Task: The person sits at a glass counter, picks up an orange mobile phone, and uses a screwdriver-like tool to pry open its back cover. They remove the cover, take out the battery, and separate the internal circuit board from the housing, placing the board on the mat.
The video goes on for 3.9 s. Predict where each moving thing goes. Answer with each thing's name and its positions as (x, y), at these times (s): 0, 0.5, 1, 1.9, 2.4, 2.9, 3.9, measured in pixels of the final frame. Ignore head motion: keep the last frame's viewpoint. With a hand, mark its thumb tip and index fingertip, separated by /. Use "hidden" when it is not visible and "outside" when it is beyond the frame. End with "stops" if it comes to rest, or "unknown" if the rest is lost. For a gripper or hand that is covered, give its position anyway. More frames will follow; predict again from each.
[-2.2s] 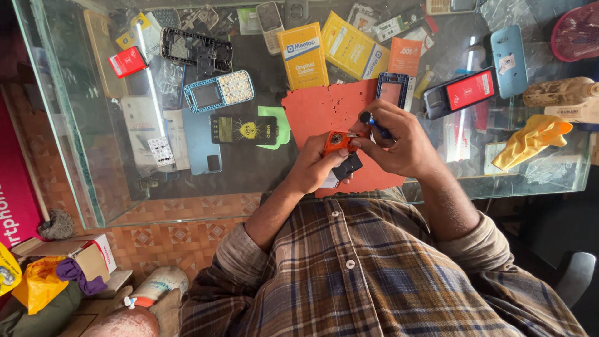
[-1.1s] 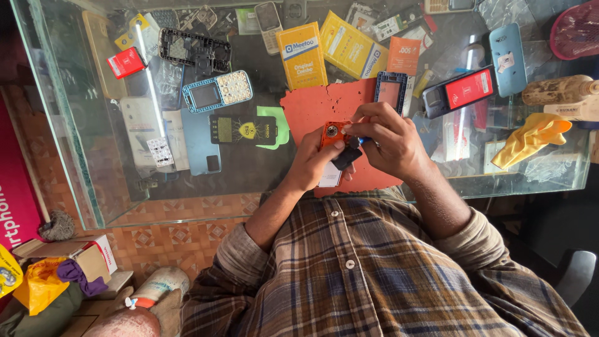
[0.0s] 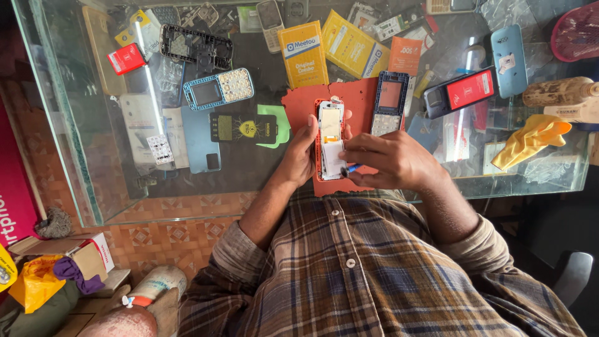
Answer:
orange phone housing: (328, 140) (327, 131) (330, 129) (330, 134) (336, 143) (358, 124) (430, 115)
green phone circuit board: (331, 141) (329, 127) (334, 128) (335, 126) (353, 130) (463, 84) (486, 91)
blue screwdriver: (354, 168) (408, 117) (403, 143) (427, 145) (372, 133) (485, 95) (511, 100)
small round speaker: hidden hidden hidden hidden (346, 105) (485, 48) (513, 54)
dark blue phone front cover: (388, 105) (388, 105) (388, 105) (388, 105) (388, 105) (388, 105) (411, 94)
left hand: (307, 116)/(346, 115) (324, 142)/(320, 98) (332, 147)/(321, 108) (333, 137)/(329, 104) (342, 140)/(339, 110) (345, 107)/(350, 107) (408, 136)/(411, 107)
right hand: (355, 175)/(345, 156) (413, 118)/(414, 111) (389, 145)/(406, 138) (407, 132)/(404, 124) (362, 144)/(359, 136) (466, 103)/(467, 101) (487, 109)/(488, 107)

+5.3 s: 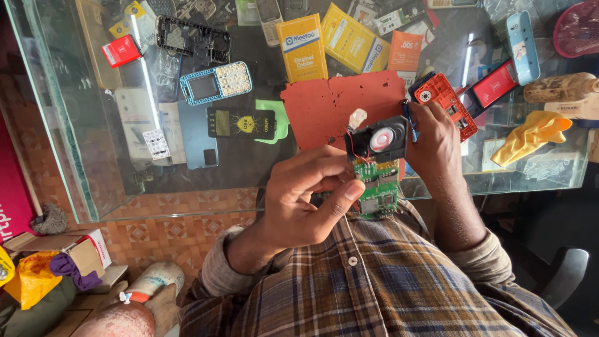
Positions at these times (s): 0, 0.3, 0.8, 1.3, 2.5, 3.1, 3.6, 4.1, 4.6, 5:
small round speaker: (381, 139) (384, 144) (379, 121) (391, 132) (410, 159) (378, 172) (374, 181) (377, 180) hidden hidden
left hand: (356, 184)/(359, 168) (359, 186)/(362, 170) (354, 176)/(362, 160) (363, 178)/(368, 168) (368, 179)/(372, 166) (361, 171)/(369, 153) (361, 174)/(371, 158) (360, 174)/(369, 151) (375, 178)/(365, 153) (371, 169)/(364, 155)
right hand: (405, 122)/(410, 104) (403, 122)/(412, 106) (407, 121)/(412, 106) (426, 115)/(437, 94) (409, 157)/(427, 150) (372, 181)/(382, 176) (424, 161)/(431, 144) (401, 168)/(399, 154) (398, 170)/(403, 157) (392, 173)/(400, 158)

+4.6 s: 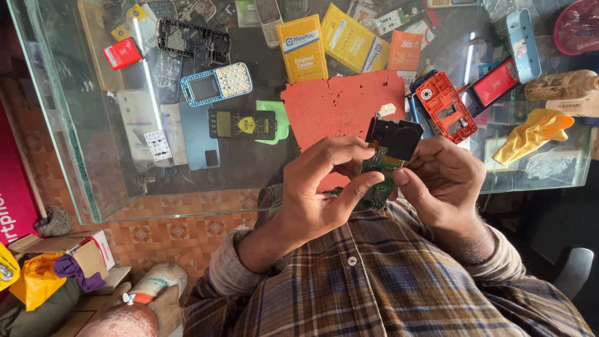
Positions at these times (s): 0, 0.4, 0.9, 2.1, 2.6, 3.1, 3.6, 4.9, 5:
green phone circuit board: (386, 163) (382, 162) (378, 161) (362, 160) (362, 159) (360, 159) (382, 148) (340, 123) (340, 123)
left hand: (377, 180)/(368, 155) (373, 171)/(366, 157) (368, 165)/(358, 158) (356, 158)/(351, 140) (357, 157)/(351, 140) (357, 158)/(351, 140) (341, 143)/(335, 132) (323, 126)/(328, 114) (322, 126)/(325, 112)
right hand: (401, 171)/(405, 158) (394, 174)/(403, 159) (388, 173)/(398, 159) (375, 168)/(383, 154) (373, 168)/(382, 154) (374, 168)/(381, 154) (397, 148)/(399, 137) (351, 121)/(350, 107) (351, 122)/(352, 107)

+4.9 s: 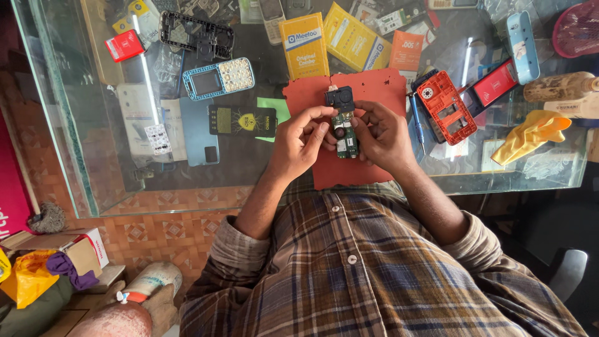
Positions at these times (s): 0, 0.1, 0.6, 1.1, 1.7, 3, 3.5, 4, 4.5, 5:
left hand: (326, 126)/(331, 113) (325, 125)/(328, 112) (344, 140)/(337, 125) (337, 134)/(334, 123) (337, 126)/(335, 120) (333, 125)/(330, 123) (333, 123)/(329, 118) (332, 125)/(329, 121) stops
right hand: (354, 122)/(353, 108) (354, 122)/(354, 108) (365, 128)/(357, 113) (354, 130)/(356, 122) (354, 126)/(361, 119) (351, 126)/(354, 125) (348, 132)/(350, 107) (356, 122)/(359, 117) (355, 121)/(356, 121) (354, 126)/(355, 122)

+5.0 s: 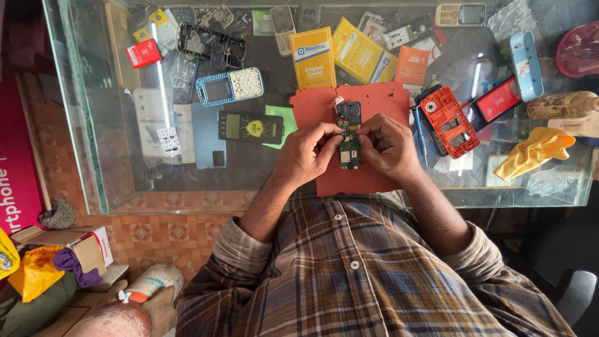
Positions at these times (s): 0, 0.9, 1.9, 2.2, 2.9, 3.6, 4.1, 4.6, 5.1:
right hand: (361, 137)/(363, 133) (362, 135)/(363, 136) (364, 145)/(367, 142) (366, 143)/(368, 142) (367, 145)/(366, 144) (359, 143)/(359, 136) (361, 142)/(362, 138) (355, 148)/(355, 128) (362, 137)/(363, 134)

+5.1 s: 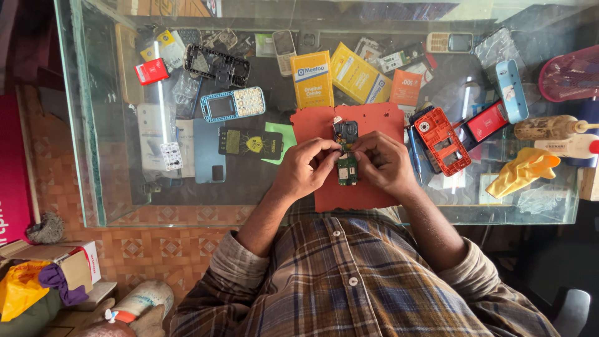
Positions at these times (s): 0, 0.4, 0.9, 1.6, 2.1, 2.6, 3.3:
left hand: (339, 155)/(337, 149) (343, 157)/(343, 150) (346, 153)/(346, 143) (342, 146)/(343, 138) (334, 144)/(338, 137) (334, 148)/(338, 139) (333, 157)/(336, 150)
right hand: (359, 154)/(361, 151) (354, 162)/(356, 137) (360, 150)/(360, 145) (362, 143)/(363, 142) (363, 143)/(365, 143) (361, 149)/(360, 143) (400, 138)/(402, 140)

